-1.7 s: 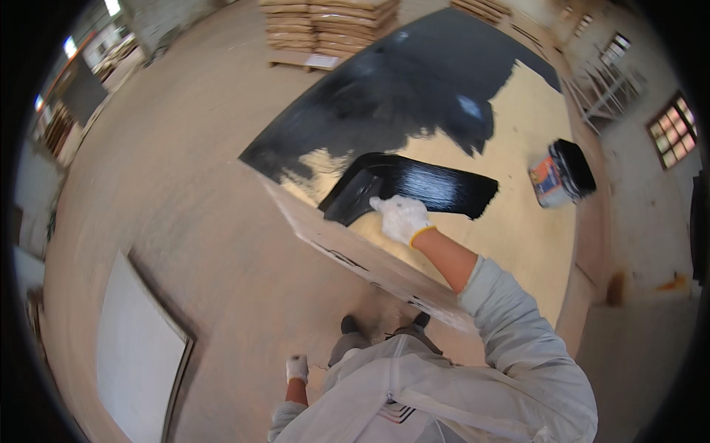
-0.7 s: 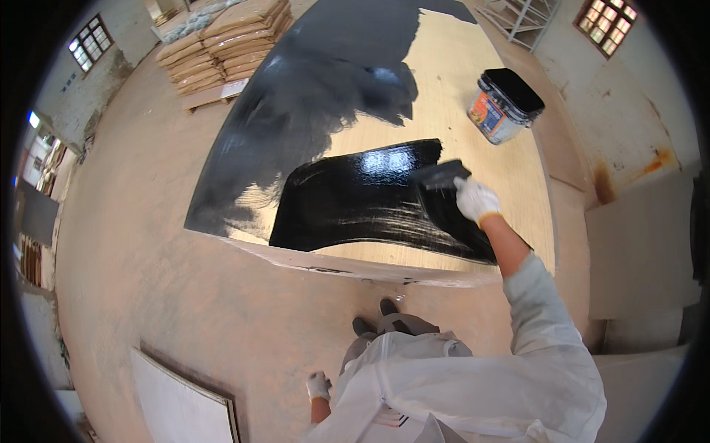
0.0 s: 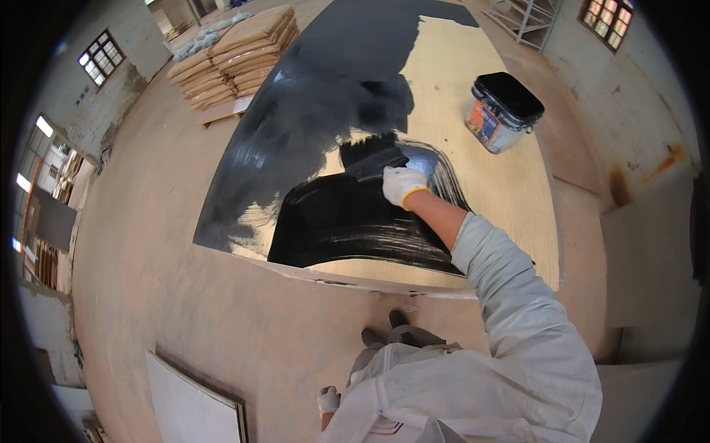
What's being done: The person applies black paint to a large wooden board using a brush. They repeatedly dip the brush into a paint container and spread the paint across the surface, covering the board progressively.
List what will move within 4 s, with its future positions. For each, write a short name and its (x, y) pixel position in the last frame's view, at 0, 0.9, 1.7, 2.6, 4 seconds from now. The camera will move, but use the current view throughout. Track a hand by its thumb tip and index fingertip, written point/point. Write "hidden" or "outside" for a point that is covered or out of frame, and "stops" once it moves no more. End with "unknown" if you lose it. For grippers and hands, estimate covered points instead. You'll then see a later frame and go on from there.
wide black paint brush (spreader): (377, 164) (543, 265) (531, 223) (470, 232) (404, 144)
left hand: (333, 385)/(332, 385) (321, 347)/(322, 346) (318, 367)/(318, 366) (327, 375)/(327, 375) (357, 399)/(358, 400)
right hand: (392, 180)/(392, 179) (552, 286)/(550, 282) (542, 244)/(541, 234) (500, 246)/(487, 230) (424, 151)/(420, 151)

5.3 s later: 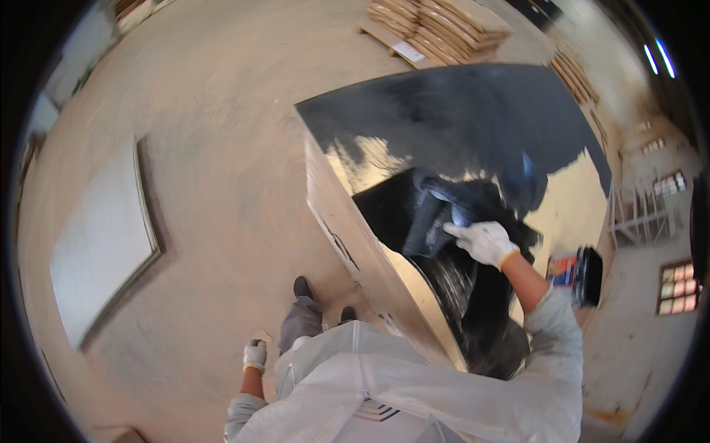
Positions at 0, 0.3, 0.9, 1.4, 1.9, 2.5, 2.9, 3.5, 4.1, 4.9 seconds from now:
wide black paint brush (spreader): (429, 225) (384, 163) (367, 168) (373, 170) (384, 157) (387, 196) (413, 257) (440, 264) (434, 279) (404, 245)
left hand: (263, 340)/(263, 341) (259, 343)/(259, 344) (266, 355)/(266, 357) (266, 359)/(268, 360) (263, 355)/(262, 354) (259, 354)/(260, 354) (276, 364)/(276, 363) (291, 401)/(291, 400) (329, 442)/(329, 442) (327, 435)/(327, 434)
right hand: (460, 244)/(448, 227) (419, 174)/(405, 159) (410, 160)/(387, 159) (407, 156)/(383, 167) (420, 144)/(397, 149) (424, 181)/(398, 191) (446, 229)/(423, 245) (480, 261)/(455, 263) (471, 267)/(446, 270) (447, 225)/(412, 232)

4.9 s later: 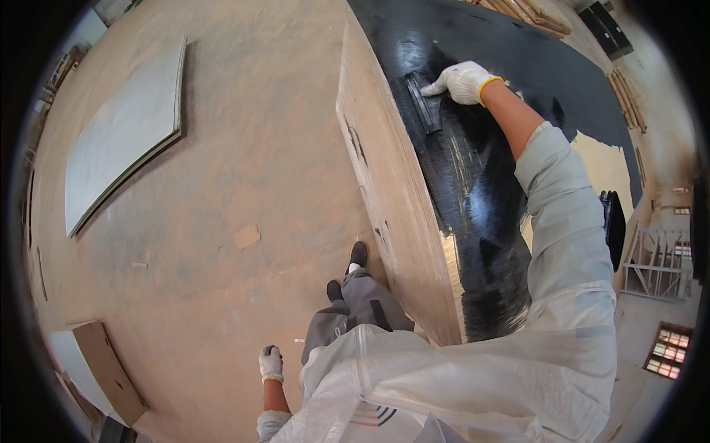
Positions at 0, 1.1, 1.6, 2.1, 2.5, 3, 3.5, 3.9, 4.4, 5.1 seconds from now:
wide black paint brush (spreader): (417, 104) (479, 230) (476, 295) (480, 331) (489, 321) (515, 306) (487, 333) (471, 301) (528, 298) (521, 315)
left hand: (276, 346)/(276, 345) (280, 347)/(280, 347) (295, 345)/(296, 344) (326, 371)/(326, 371) (342, 393)/(341, 392) (344, 381)/(342, 378) (470, 369)/(475, 347) (432, 308)/(450, 296) (518, 282)/(524, 286) (521, 294)/(524, 301)
right hand: (463, 92)/(427, 95) (521, 238)/(491, 230) (519, 288)/(494, 288) (508, 328)/(489, 325) (520, 319)/(498, 315) (538, 320)/(529, 302) (467, 350)/(468, 327) (495, 371)/(497, 350) (429, 410)/(435, 403) (410, 398)/(415, 393)

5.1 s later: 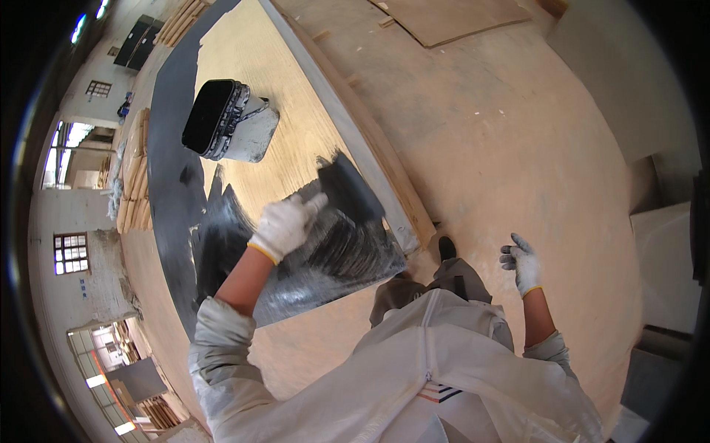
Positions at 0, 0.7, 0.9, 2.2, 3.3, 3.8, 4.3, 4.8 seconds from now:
wide black paint brush (spreader): (345, 188) (356, 205) (361, 207) (309, 163) (267, 194) (269, 227) (262, 239) (266, 213)
left hand: (312, 219)/(324, 200) (326, 222)/(336, 206) (325, 220)/(340, 204) (284, 183)/(298, 169) (254, 215)/(261, 203) (262, 249)/(262, 243) (263, 262)/(262, 258) (259, 237)/(258, 231)
right hand: (512, 250)/(513, 234) (472, 314)/(480, 301) (467, 330)/(478, 319) (472, 325)/(483, 313) (467, 318)/(479, 305) (474, 291)/(485, 276) (487, 230)/(491, 214) (433, 206)/(427, 195)

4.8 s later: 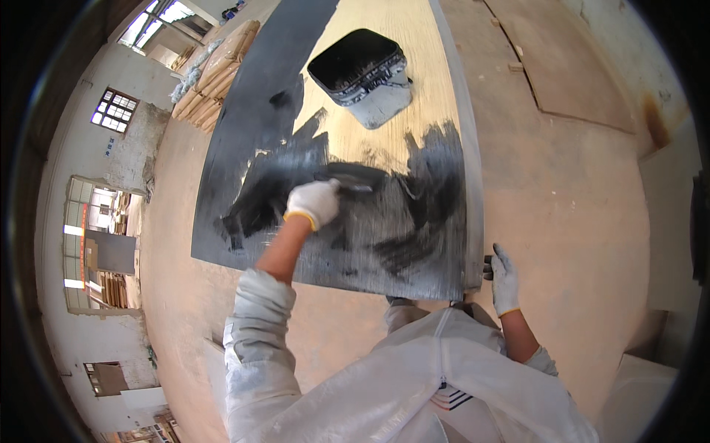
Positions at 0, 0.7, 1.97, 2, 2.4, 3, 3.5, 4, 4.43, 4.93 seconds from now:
wide black paint brush (spreader): (351, 178) (363, 166) (377, 185) (371, 183) (263, 242) (269, 248) (279, 241) (294, 244) (253, 244) (229, 225)
left hand: (333, 196)/(333, 190) (338, 185)/(336, 178) (368, 213)/(364, 208) (363, 211)/(360, 207) (264, 266)/(264, 256) (266, 279)/(267, 261) (272, 270)/(273, 255) (276, 267)/(280, 255) (244, 265)/(245, 252) (220, 240)/(224, 234)
right hand: (495, 256)/(494, 244) (518, 280)/(523, 270) (519, 275)/(524, 266) (520, 271)/(525, 262) (519, 244)/(522, 234) (538, 243)/(539, 240) (535, 245)/(536, 240) (526, 244)/(530, 238) (536, 247)/(540, 242) (550, 249)/(548, 254)

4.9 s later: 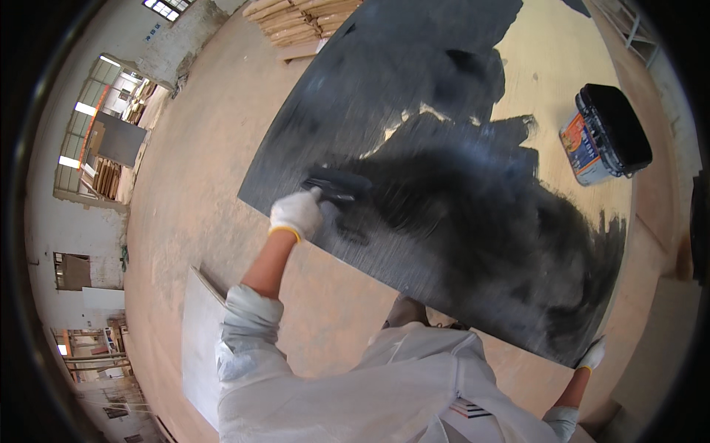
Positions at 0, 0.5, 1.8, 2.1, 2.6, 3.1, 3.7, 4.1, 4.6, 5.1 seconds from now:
wide black paint brush (spreader): (335, 185) (368, 169) (433, 213) (419, 154) (415, 126) (403, 132) (439, 120) (476, 124) (496, 125) (479, 129)
left hand: (314, 201)/(318, 193) (348, 183)/(345, 183) (390, 288)/(403, 266) (326, 305)/(331, 298) (354, 347)/(360, 346) (347, 320)/(351, 317) (347, 317)/(352, 314) (349, 318)/(354, 315) (341, 317)/(345, 314) (340, 324)/(344, 321)
right hand: (604, 335)/(598, 335) (603, 339)/(597, 341) (453, 263)/(453, 235) (443, 178)/(444, 162) (436, 126)/(436, 123) (433, 125)/(434, 124) (469, 117)/(476, 119) (502, 132)/(507, 133) (522, 134)/(518, 128) (508, 129)/(502, 123)

